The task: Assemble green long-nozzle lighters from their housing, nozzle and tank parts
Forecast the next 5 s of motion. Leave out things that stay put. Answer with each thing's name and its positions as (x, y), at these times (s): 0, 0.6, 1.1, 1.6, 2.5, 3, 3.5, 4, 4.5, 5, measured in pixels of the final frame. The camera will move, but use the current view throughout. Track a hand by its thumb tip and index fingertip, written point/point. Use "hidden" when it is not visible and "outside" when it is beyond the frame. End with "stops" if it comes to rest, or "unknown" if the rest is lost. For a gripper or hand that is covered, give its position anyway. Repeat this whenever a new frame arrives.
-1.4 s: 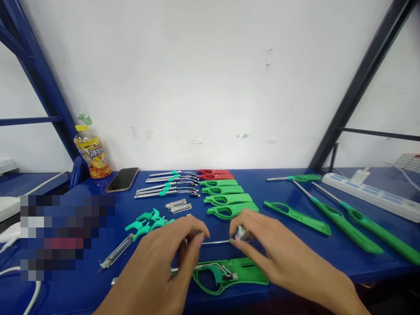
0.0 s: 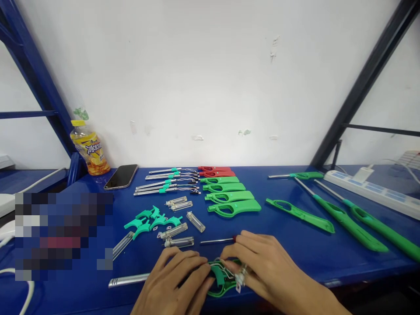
clear gas tank: (241, 277) (236, 268) (239, 265) (246, 247) (240, 264) (242, 265) (242, 259) (230, 256) (229, 258) (228, 260)
left hand: (205, 272)/(213, 270) (203, 274)/(210, 272) (208, 254)/(223, 245) (207, 254)/(222, 251) (208, 262)/(224, 263) (209, 259)/(225, 265) (209, 256)/(221, 258) (208, 256)/(219, 261) stops
right hand: (225, 263)/(224, 265) (224, 258)/(220, 261) (229, 254)/(222, 255) (240, 248)/(238, 249) (228, 267)/(232, 266) (228, 271)/(235, 271) (232, 260)/(229, 256) (235, 258)/(231, 258) (235, 260)/(233, 264) (233, 262)/(233, 266)

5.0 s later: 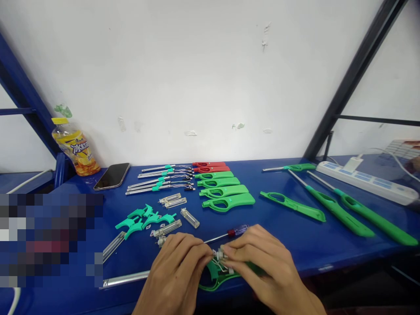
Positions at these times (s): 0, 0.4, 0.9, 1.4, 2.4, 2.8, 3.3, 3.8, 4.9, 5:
green long-nozzle lighter body: (214, 273) (214, 273) (215, 275) (214, 271) (214, 265) (216, 265) (213, 264) (212, 264) (216, 268) (216, 269)
clear gas tank: (221, 255) (221, 255) (229, 252) (229, 248) (225, 258) stops
left hand: (201, 254)/(213, 258) (200, 256)/(214, 258) (205, 256)/(215, 249) (217, 278)/(212, 249) (212, 271)/(216, 261) (216, 274)/(220, 260) (213, 276)/(221, 263) (210, 273)/(223, 267) (212, 278)/(215, 272) (206, 279)/(216, 272)
right hand: (226, 256)/(226, 261) (225, 259)/(224, 261) (226, 254)/(222, 252) (229, 246)/(223, 249) (230, 255)/(224, 259) (230, 258)/(223, 261) stops

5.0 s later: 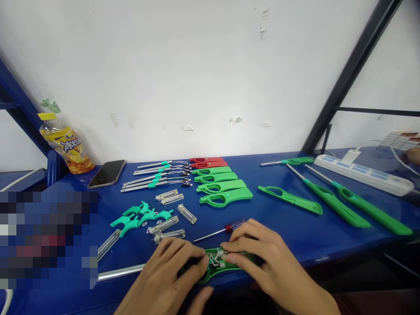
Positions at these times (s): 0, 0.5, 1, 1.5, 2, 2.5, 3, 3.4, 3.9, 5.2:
green long-nozzle lighter body: (213, 264) (211, 265) (214, 264) (216, 265) (217, 260) (217, 259) (207, 263) (197, 268) (194, 260) (196, 270)
green housing cover half: (291, 199) (291, 199) (291, 199) (291, 199) (291, 199) (291, 199) (290, 198) (288, 200) (224, 274) (216, 255)
left hand: (202, 274)/(212, 267) (196, 263)/(211, 266) (195, 271)/(213, 267) (201, 272)/(220, 261) (202, 271)/(219, 258) (205, 272)/(218, 257) unknown
right hand: (225, 254)/(220, 255) (226, 254)/(219, 253) (226, 252)/(213, 252) (228, 252)/(216, 251) (227, 252)/(216, 250) (227, 252)/(229, 255) (291, 202)/(286, 193) (294, 201)/(288, 197) (240, 253)/(225, 257) (241, 249)/(234, 238)

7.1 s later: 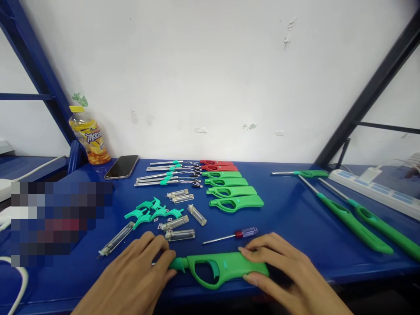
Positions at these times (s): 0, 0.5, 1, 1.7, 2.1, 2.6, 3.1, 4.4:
green long-nozzle lighter body: (211, 271) (217, 264) (221, 262) (222, 268) (222, 264) (222, 263) (227, 263) (227, 263)
green housing cover half: (228, 266) (240, 263) (242, 261) (237, 262) hidden hidden hidden hidden
left hand: (156, 261)/(171, 267) (185, 264)/(201, 247) (190, 258)/(207, 245) (206, 271)/(217, 255) (193, 263)/(215, 241) (188, 252)/(206, 235) (169, 210)/(182, 214) (169, 207)/(180, 214)
right hand: (244, 273)/(240, 263) (250, 268)/(240, 249) (253, 267)/(242, 251) (244, 272)/(238, 256) (250, 256)/(242, 252) (260, 250)/(246, 240) (268, 244)/(251, 237) (275, 238)/(259, 235)

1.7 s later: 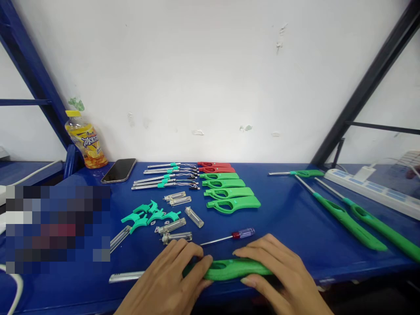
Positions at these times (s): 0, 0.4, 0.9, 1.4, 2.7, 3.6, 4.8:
green long-nozzle lighter body: (218, 270) (218, 266) (218, 265) (227, 266) stops
screwdriver with red and purple handle: (232, 236) (232, 236) (232, 236) (232, 236) (232, 236) (232, 236) (270, 195)
left hand: (203, 274)/(214, 257) (190, 266)/(212, 244) (185, 255)/(203, 238) (166, 213)/(179, 217) (166, 210)/(177, 217) (178, 206)/(176, 216) (222, 217)/(221, 222)
right hand: (241, 274)/(235, 258) (247, 258)/(239, 254) (257, 251)/(243, 242) (264, 245)/(248, 238) (271, 239)/(256, 236) (254, 226)/(243, 216) (288, 172)/(290, 159)

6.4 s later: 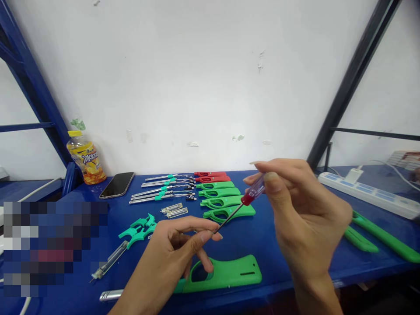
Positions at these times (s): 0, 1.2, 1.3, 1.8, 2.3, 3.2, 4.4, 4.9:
green long-nozzle lighter body: (217, 274) (217, 274) (217, 274) (217, 274) (246, 270) (231, 260) stops
screwdriver with red and purple handle: (243, 203) (246, 209) (249, 214) (277, 232) (275, 235) (244, 227) (247, 234) (247, 232)
tiny screw: (214, 232) (224, 240) (229, 245) (257, 257) (256, 260) hidden hidden hidden
left hand: (217, 227)/(219, 229) (230, 238)/(230, 243) (231, 241)/(233, 243) (256, 255)/(264, 246) (253, 259)/(262, 246) (225, 268)/(235, 252) (225, 264)/(234, 248) (226, 263)/(235, 248)
right hand: (261, 174)/(255, 165) (253, 178)/(247, 170) (252, 185)/(243, 181) (263, 209)/(262, 218) (262, 215)/(266, 222) (230, 211)/(235, 217) (237, 215)/(241, 228) (231, 220)/(248, 219)

